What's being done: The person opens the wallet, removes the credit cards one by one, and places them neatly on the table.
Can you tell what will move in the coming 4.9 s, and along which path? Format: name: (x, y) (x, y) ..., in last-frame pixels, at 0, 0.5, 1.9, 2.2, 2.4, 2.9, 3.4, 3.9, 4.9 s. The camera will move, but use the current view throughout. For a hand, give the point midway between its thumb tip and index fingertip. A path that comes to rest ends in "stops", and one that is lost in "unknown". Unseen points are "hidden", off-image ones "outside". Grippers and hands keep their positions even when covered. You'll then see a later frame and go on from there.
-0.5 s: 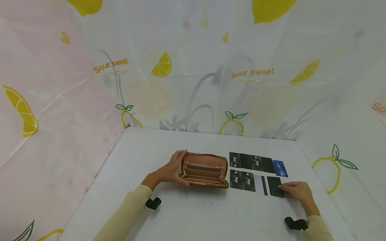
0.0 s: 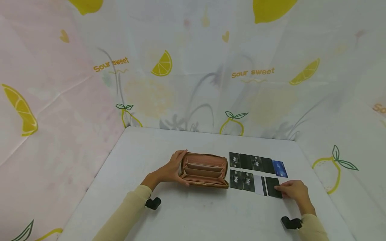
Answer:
light blue card: hidden hidden hidden hidden hidden hidden hidden (211, 176) (269, 177)
right hand: (276, 189) (256, 178) (202, 183) (202, 181) (205, 181) (204, 179) (203, 178) (215, 179) (274, 178)

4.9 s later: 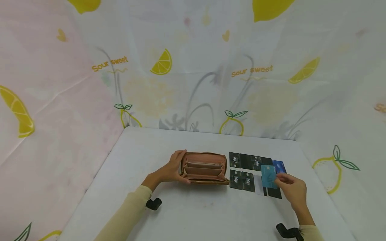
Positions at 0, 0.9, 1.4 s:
light blue card: (269, 177) (289, 192) (288, 192)
right hand: (274, 178) (294, 193) (292, 193)

